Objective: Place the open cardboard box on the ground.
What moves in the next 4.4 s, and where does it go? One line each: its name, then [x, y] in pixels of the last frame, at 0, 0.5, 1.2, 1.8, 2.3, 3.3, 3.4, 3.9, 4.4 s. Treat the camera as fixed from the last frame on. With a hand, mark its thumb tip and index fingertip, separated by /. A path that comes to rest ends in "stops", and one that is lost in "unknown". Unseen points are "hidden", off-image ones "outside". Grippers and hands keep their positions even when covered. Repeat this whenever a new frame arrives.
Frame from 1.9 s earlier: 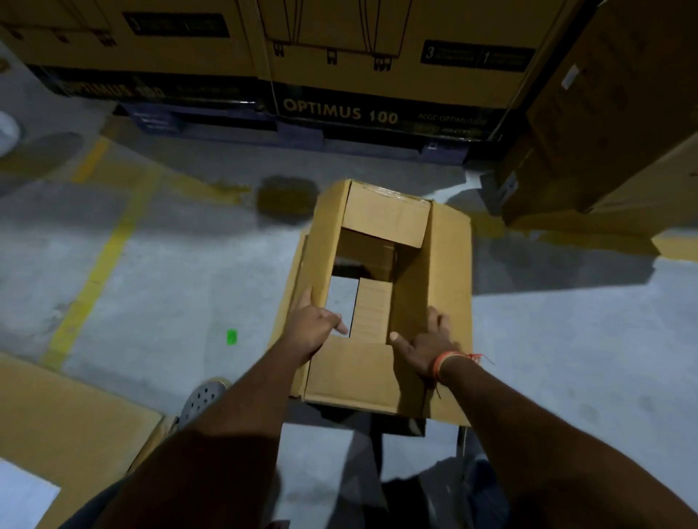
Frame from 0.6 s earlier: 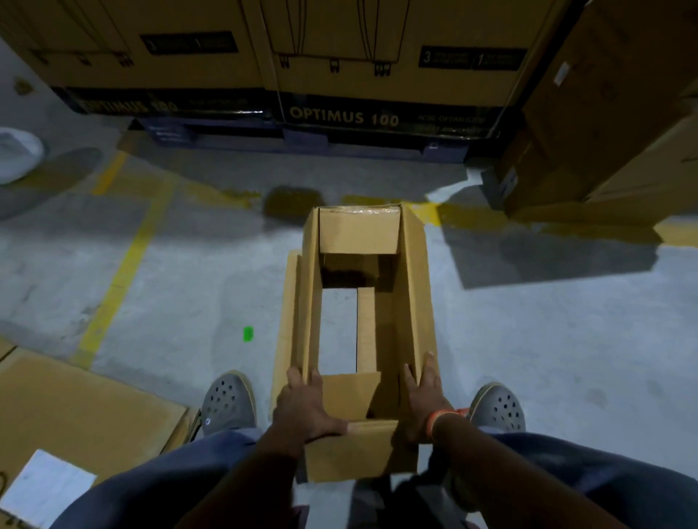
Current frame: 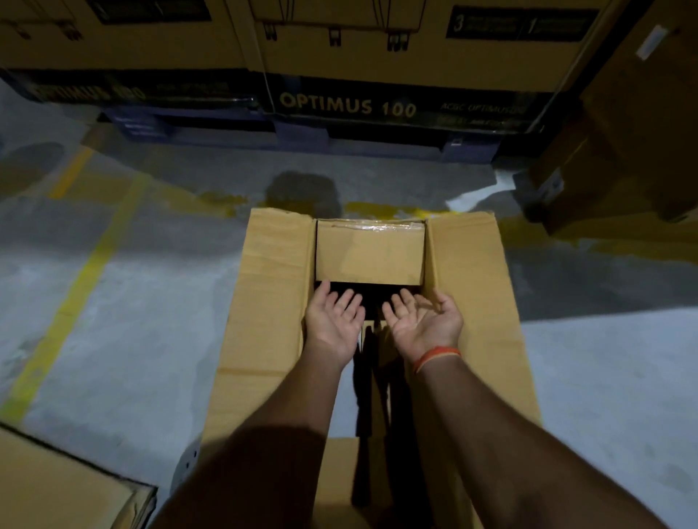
boAt cardboard box: [369, 376] [375, 361] [378, 391] [391, 418] [371, 392] [396, 394] [399, 405] [462, 386] [464, 368]
left hand: [334, 281]/[340, 295] [348, 236]/[321, 200] [291, 322]/[301, 272] [220, 319]/[229, 238] [242, 318]/[259, 241] [270, 432]/[175, 414] [244, 464]/[207, 438] [331, 423]/[329, 362] [377, 416]/[401, 405]
right hand: [426, 288]/[405, 286] [400, 240]/[421, 202] [425, 332]/[400, 288] outside/[365, 478] [339, 412]/[342, 360] [569, 418]/[625, 366] [593, 440]/[612, 405] [638, 348]/[628, 324] [536, 342]/[470, 351]

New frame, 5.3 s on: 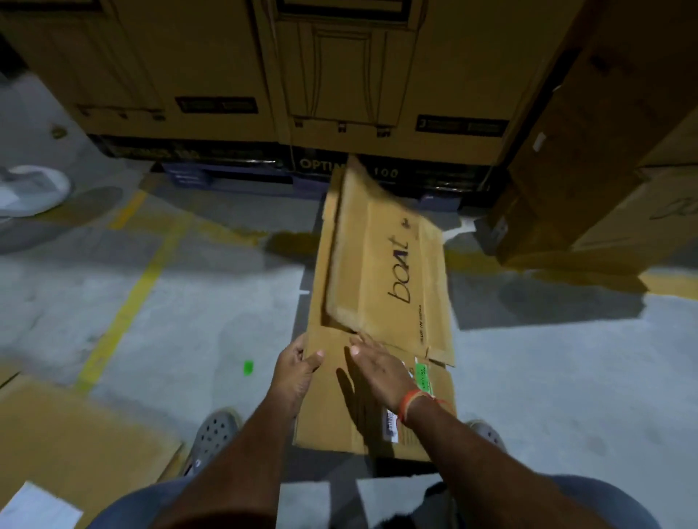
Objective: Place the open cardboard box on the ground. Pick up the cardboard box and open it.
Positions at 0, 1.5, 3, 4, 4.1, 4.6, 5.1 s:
boAt cardboard box: [376, 316] [356, 353] [116, 415] outside stops
left hand: [327, 354]/[326, 339] [301, 369]/[297, 352] outside [107, 360]/[121, 327] [178, 333]/[190, 296] [336, 335]/[338, 308] [319, 227]/[319, 209]
right hand: [354, 347]/[352, 335] [414, 363]/[425, 349] [89, 382]/[63, 365] [216, 344]/[219, 305] [277, 326]/[282, 287] [387, 322]/[394, 289] [372, 242]/[374, 223]

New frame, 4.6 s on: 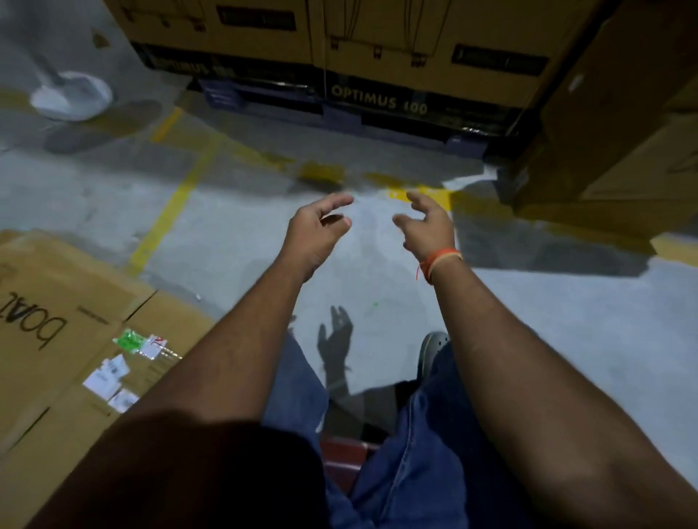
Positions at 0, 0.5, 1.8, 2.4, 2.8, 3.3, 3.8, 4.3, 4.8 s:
Crompton ceiling fan cardboard box: [660, 55] [660, 55] [660, 55] outside outside [677, 43] [453, 146] [370, 266] [410, 249]
left hand: [349, 218]/[353, 198] [345, 130]/[346, 115] outside outside outside outside [461, 6]/outside [355, 232]/[337, 181] [389, 234]/[368, 187]
right hand: [392, 216]/[403, 193] [390, 152]/[394, 136] outside outside outside outside [538, 28]/outside [399, 239]/[426, 200] [432, 246]/[465, 218]

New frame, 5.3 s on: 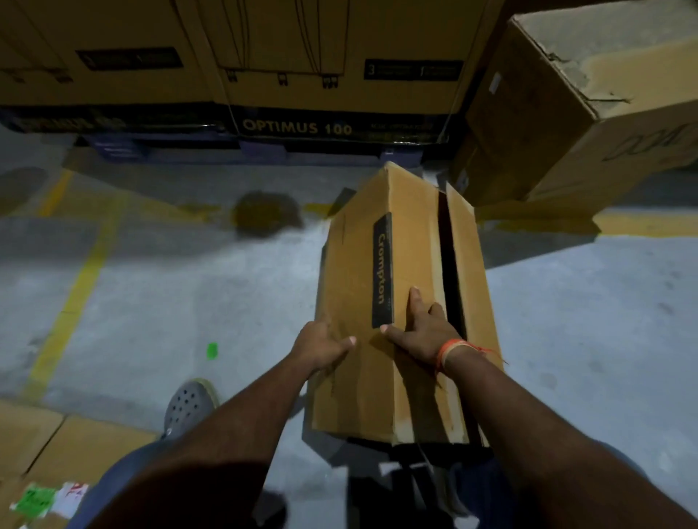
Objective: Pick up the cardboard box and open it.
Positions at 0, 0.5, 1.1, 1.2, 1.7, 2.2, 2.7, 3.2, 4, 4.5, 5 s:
Crompton ceiling fan cardboard box: [398, 311] [396, 306] [398, 300] [396, 303] [265, 302] [324, 315] [315, 313] [328, 315] [329, 316] [331, 350] [333, 315]
left hand: [358, 336]/[336, 314] [347, 313]/[321, 309] [368, 326]/[349, 301] [369, 319]/[347, 293] [312, 314]/[302, 265] [323, 346]/[317, 306] [308, 342]/[308, 302] [303, 345]/[277, 304] [305, 336]/[293, 366] [310, 473]/[298, 382] [292, 428]/[322, 389]
right hand: [377, 327]/[415, 285] [379, 328]/[404, 270] [410, 322]/[398, 289] [408, 325]/[401, 282] [351, 339]/[352, 293] [348, 339]/[336, 294] [314, 338]/[319, 299] [375, 335]/[389, 286] [360, 341]/[379, 355] [360, 464]/[360, 370] [385, 431]/[352, 389]

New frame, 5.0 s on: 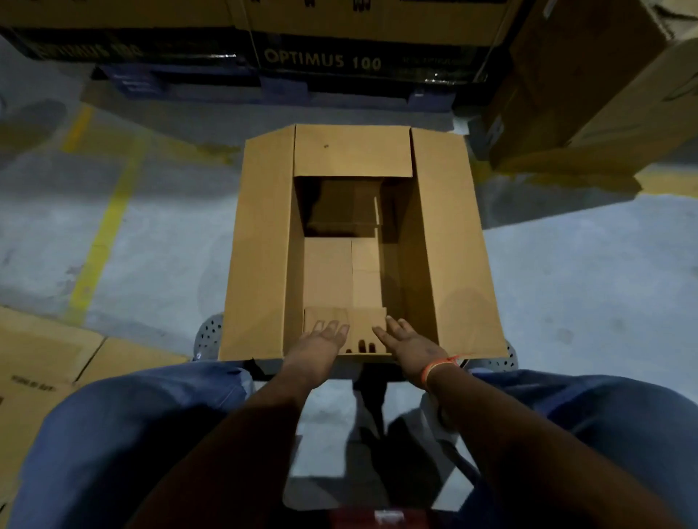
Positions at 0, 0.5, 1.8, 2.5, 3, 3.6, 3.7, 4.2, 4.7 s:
Crompton ceiling fan cardboard box: [360, 251] [358, 269] [358, 227] [360, 246] [371, 233] [384, 214] [376, 208] [358, 211] [347, 212]
left hand: [317, 354]/[345, 322] [352, 298]/[348, 293] [305, 185]/[308, 140] [276, 243]/[281, 195] [255, 204]/[264, 153] [259, 182]/[265, 130] [255, 175]/[262, 122] [262, 186]/[248, 132] [237, 262]/[213, 290]
right hand: [405, 362]/[374, 323] [369, 313]/[362, 296] [407, 193]/[401, 143] [399, 225]/[412, 204] [330, 332]/[317, 304] [347, 222]/[352, 190] [348, 222]/[350, 195] [421, 218]/[424, 181] [501, 243]/[507, 240]

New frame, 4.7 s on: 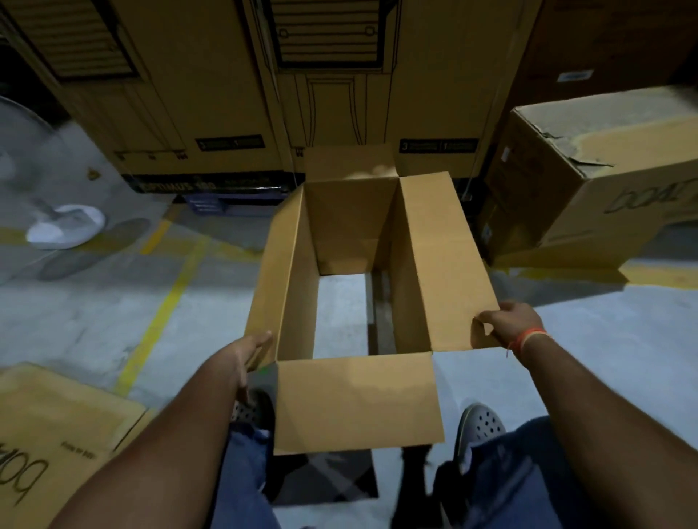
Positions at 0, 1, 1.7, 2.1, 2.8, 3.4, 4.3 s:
Crompton ceiling fan cardboard box: [360, 294] [361, 283] [347, 290] [357, 303] [373, 281] [349, 346] [351, 335]
left hand: [280, 330]/[257, 355] [318, 313]/[270, 289] [293, 266]/[251, 280] [351, 278]/[310, 249] [360, 309]/[351, 270] [287, 370]/[287, 351] [302, 359]/[298, 337]
right hand: [479, 319]/[485, 318] [448, 311]/[441, 316] [417, 343]/[407, 330] [404, 391]/[382, 350] [396, 390]/[383, 341] [357, 411]/[362, 370] [413, 348]/[412, 326]

